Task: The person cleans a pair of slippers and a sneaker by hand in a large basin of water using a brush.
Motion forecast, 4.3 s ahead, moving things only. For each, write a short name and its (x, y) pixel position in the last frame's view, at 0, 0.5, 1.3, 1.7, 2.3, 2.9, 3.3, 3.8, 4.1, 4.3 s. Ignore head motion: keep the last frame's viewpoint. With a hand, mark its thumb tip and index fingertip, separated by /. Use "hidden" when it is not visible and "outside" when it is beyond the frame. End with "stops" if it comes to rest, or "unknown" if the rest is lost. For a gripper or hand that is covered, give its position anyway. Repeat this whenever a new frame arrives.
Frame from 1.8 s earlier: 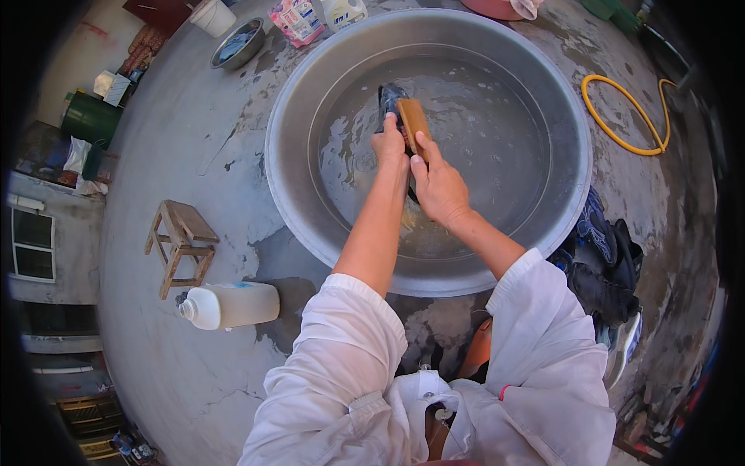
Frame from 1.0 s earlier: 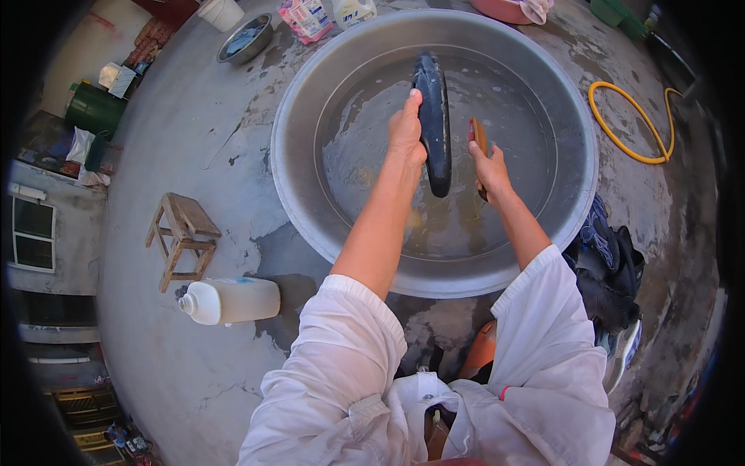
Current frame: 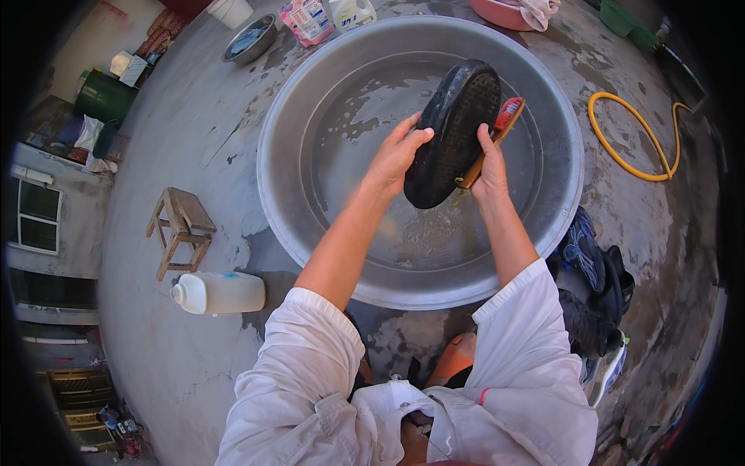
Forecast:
black slipper with gray insole: (454, 134) (435, 132) (449, 130) (450, 136) (451, 134) (457, 130) (456, 112) (443, 150) (409, 150) (387, 122)
wooden scrub brush with red bristles: (494, 142) (477, 136) (494, 125) (495, 129) (494, 133) (499, 138) (483, 179) (484, 168) (455, 128) (436, 97)
left hand: (428, 130)/(429, 116) (404, 142)/(413, 117) (404, 137)/(401, 136) (405, 136)/(402, 134) (398, 133)/(398, 130) outside (624, 118)/(624, 99) (375, 121)/(374, 116) (364, 134)/(355, 124) (336, 114)/(328, 107)
right hand: (484, 124)/(473, 118) (462, 121)/(452, 116) (470, 128)/(465, 110) (475, 127)/(462, 119) (483, 121)/(466, 116) (486, 126)/(471, 114) (492, 134)/(480, 119) (477, 143)/(452, 128) (440, 146)/(423, 123) (414, 120)/(407, 93)

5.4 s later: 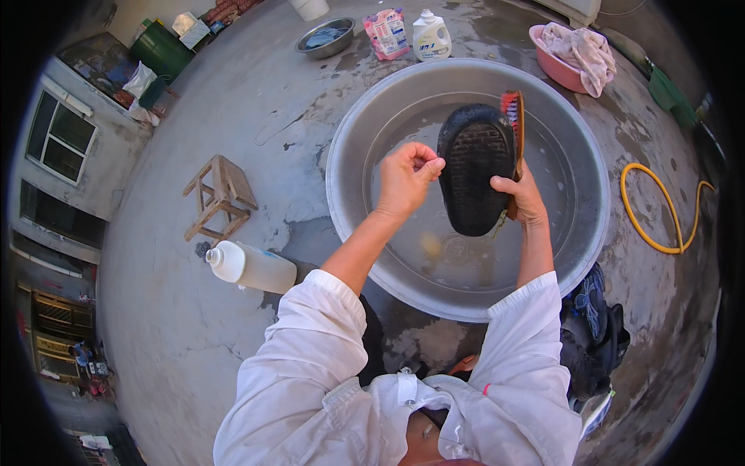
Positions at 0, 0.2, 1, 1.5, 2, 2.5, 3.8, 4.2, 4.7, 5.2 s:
left hand: (443, 162)/(435, 158) (432, 153)/(425, 149) (432, 159)/(425, 153) (430, 170)/(425, 166) (426, 156)/(422, 155) (422, 156)/(418, 155) (426, 153)/(423, 151) (439, 164)/(434, 163) (437, 154)/(430, 149) (439, 156)/(434, 151)

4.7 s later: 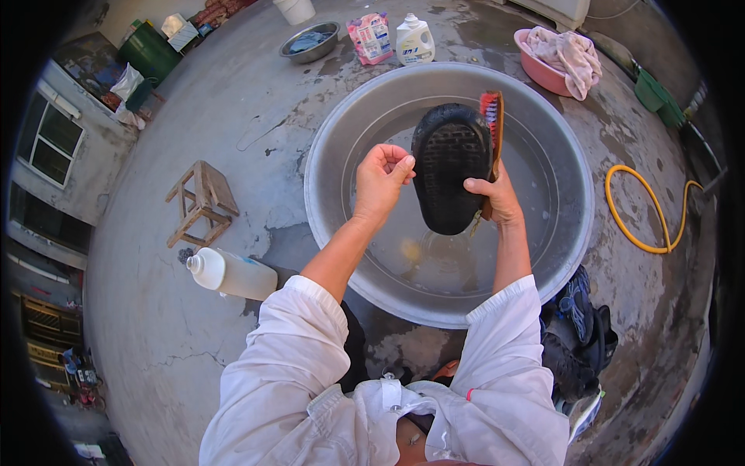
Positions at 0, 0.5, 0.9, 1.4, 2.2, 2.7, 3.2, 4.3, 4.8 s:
black slipper with gray insole: (451, 169) (454, 168) (452, 168) (447, 169) (436, 164) (437, 161) (414, 156) (482, 160) (495, 135)
wooden scrub brush with red bristles: (495, 151) (498, 151) (496, 149) (491, 149) (482, 146) (485, 144) (464, 150) (523, 161) (509, 204)
left hand: (413, 159)/(407, 155) (416, 162)/(410, 157) (413, 159)/(408, 159) (404, 157)/(398, 158) (396, 154)/(389, 153) (392, 153)/(387, 154) (373, 139)/(366, 139) (335, 94)/(338, 87) (647, 218)/(667, 181)
right hand: (468, 184)/(473, 144) (473, 181)/(471, 146) (471, 184)/(472, 143) (464, 180)/(466, 141) (454, 176)/(457, 137) (452, 175)/(459, 135) (423, 171)/(439, 138) (508, 168)/(500, 141) (519, 168)/(511, 140)

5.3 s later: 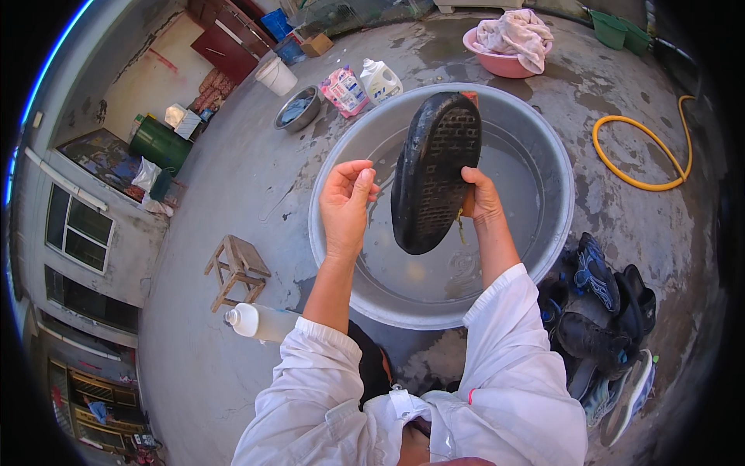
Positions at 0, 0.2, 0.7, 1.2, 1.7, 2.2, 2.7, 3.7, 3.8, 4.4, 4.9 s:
black slipper with gray insole: (435, 172) (431, 177) (397, 178) (390, 185) (402, 187) (388, 181) (387, 185) (429, 164) (427, 164) (411, 200) (453, 215)
wooden scrub brush with red bristles: (471, 186) (468, 180) (432, 147) (424, 156) (433, 156) (421, 149) (419, 154) (455, 145) (454, 144) (476, 159) (477, 197)
left hand: (370, 171)/(369, 162) (385, 183)/(382, 175) (356, 187)/(350, 187) (352, 189)/(347, 191) (361, 189)/(356, 189) (348, 190)/(345, 189) (350, 195)/(349, 194) (417, 172)/(411, 161) (419, 172)/(415, 161) (384, 185)/(405, 184) (415, 210)/(424, 219)
right hand: (462, 172)/(444, 153) (456, 178)/(440, 156) (413, 187)/(412, 149) (405, 192)/(406, 157) (417, 190)/(409, 166) (403, 193)/(405, 150) (400, 198)/(405, 152) (424, 166)/(450, 147) (425, 166)/(447, 149) (458, 180)/(464, 173) (464, 219)/(479, 211)

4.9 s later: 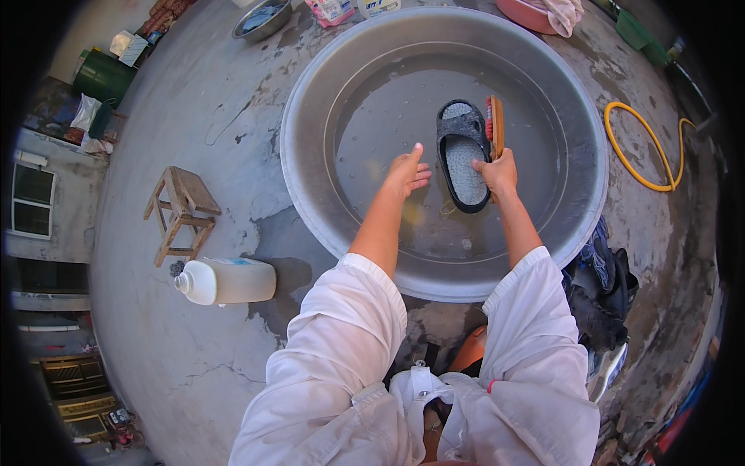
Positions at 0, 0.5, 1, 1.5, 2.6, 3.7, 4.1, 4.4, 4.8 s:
black slipper with gray insole: (463, 156) (446, 181) (434, 168) (416, 163) (452, 163) (429, 154) (415, 139) (438, 143) (407, 127)
wooden scrub brush with red bristles: (496, 142) (476, 170) (471, 164) (475, 166) (467, 138) (445, 162) (433, 162) (456, 153) (434, 167)
left hand: (418, 142)/(422, 154) (415, 173)/(405, 180) (429, 162)/(413, 157) (412, 168)/(384, 148) (441, 177)/(432, 148) (427, 160)/(404, 139) (415, 146)/(392, 129) (434, 151)/(410, 130) (408, 138)/(380, 122)
right hand: (477, 164)/(494, 157) (461, 187)/(470, 180) (453, 169)/(462, 175) (464, 166)/(467, 156) (469, 149)/(470, 133) (447, 162)/(448, 152) (440, 167)/(437, 153) (459, 154)/(459, 143) (440, 176)/(440, 161)

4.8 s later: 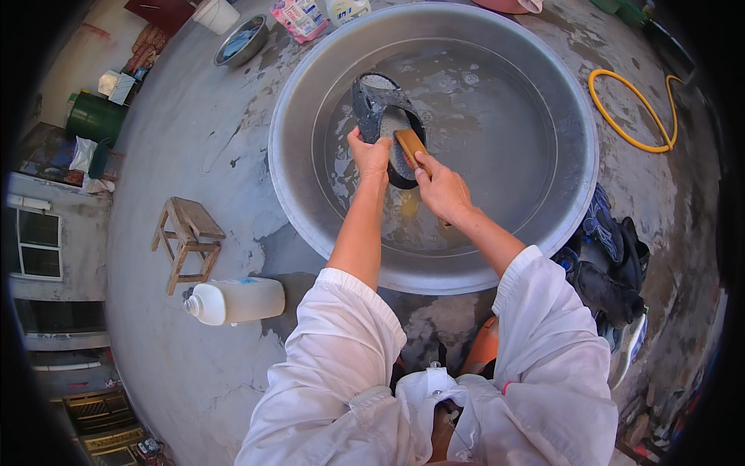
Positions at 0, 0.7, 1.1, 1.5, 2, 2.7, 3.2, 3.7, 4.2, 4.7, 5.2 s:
black slipper with gray insole: (389, 128) (365, 146) (378, 148) (402, 149) (387, 141) (407, 138) (414, 137) (422, 157) (413, 163) (442, 161) (435, 156)
wooden scrub brush with red bristles: (419, 163) (473, 161) (458, 171) (416, 136) (397, 151) (417, 126) (422, 125) (468, 133) (465, 163) (466, 124) (456, 123)
left hand: (391, 139)/(362, 127) (351, 153)/(362, 155) (367, 161)/(380, 158) (394, 143)/(409, 158) (380, 138)/(400, 144) (401, 140)/(394, 134) (412, 140)/(402, 137) (416, 161)/(395, 149) (403, 171)/(384, 160) (428, 170)/(418, 152) (424, 167)/(415, 147)
right hand: (425, 171)/(424, 157) (470, 155)/(472, 145) (455, 164)/(449, 157) (427, 149)/(424, 130) (415, 170)/(408, 146) (426, 148)/(423, 124) (431, 147)/(430, 124) (471, 143)/(476, 129) (458, 161)/(461, 150) (461, 135)/(464, 122) (456, 133)/(458, 121)

